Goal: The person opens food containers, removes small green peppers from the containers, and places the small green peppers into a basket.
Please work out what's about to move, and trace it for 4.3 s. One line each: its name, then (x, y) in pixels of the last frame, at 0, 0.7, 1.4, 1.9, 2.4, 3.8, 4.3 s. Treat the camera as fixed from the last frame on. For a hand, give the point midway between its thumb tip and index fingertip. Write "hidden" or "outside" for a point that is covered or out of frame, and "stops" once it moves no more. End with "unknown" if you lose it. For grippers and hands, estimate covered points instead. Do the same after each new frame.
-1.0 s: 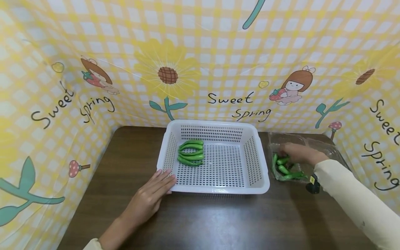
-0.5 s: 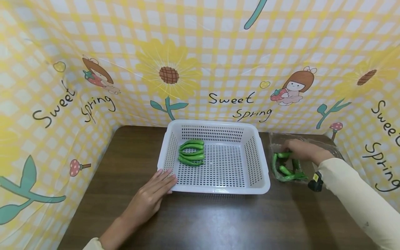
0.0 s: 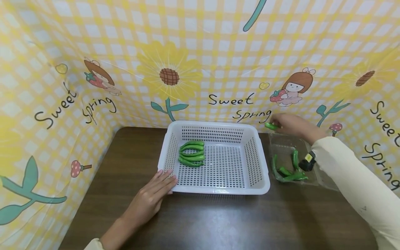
small green pepper: (273, 126) (213, 130) (210, 142) (208, 145) (210, 145) (215, 145) (215, 145)
right hand: (263, 129) (207, 132) (203, 141) (202, 144) (206, 145) (282, 153) (283, 154)

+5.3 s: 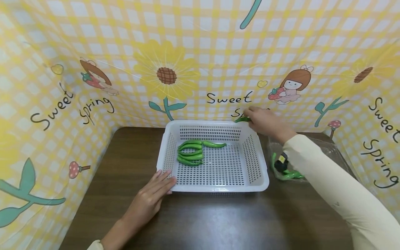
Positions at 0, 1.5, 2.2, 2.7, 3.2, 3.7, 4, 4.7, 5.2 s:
small green pepper: (243, 119) (212, 147) stops
small curved green pepper: (273, 161) (273, 161) (273, 161) (273, 161) (273, 161) (275, 158) (274, 159) (282, 135) (255, 119)
right hand: (239, 119) (210, 147) (223, 130) (267, 138) (266, 161) (268, 155) (268, 157) (276, 139) (252, 124)

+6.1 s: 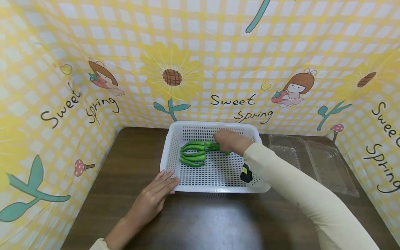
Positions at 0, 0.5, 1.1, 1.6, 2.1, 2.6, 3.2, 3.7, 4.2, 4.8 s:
small green pepper: (288, 173) (288, 173) (288, 173) (288, 173) (288, 173) (286, 170) (275, 141) (244, 128) (222, 144) (214, 154)
right hand: (213, 145) (213, 151) (216, 149) (253, 128) (276, 160) (275, 170) (267, 143) (237, 131) (216, 147) (210, 156)

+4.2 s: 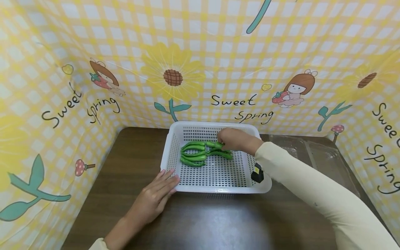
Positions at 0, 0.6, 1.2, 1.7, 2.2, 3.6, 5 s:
small green pepper: (223, 144) (214, 154) (214, 158) (220, 160) (220, 160) (220, 160) hidden
small green pepper: (289, 180) (289, 180) (289, 180) (289, 180) (289, 180) (259, 129) (214, 164)
right hand: (217, 147) (211, 156) (210, 161) (222, 140) (275, 163) (250, 131) (208, 163)

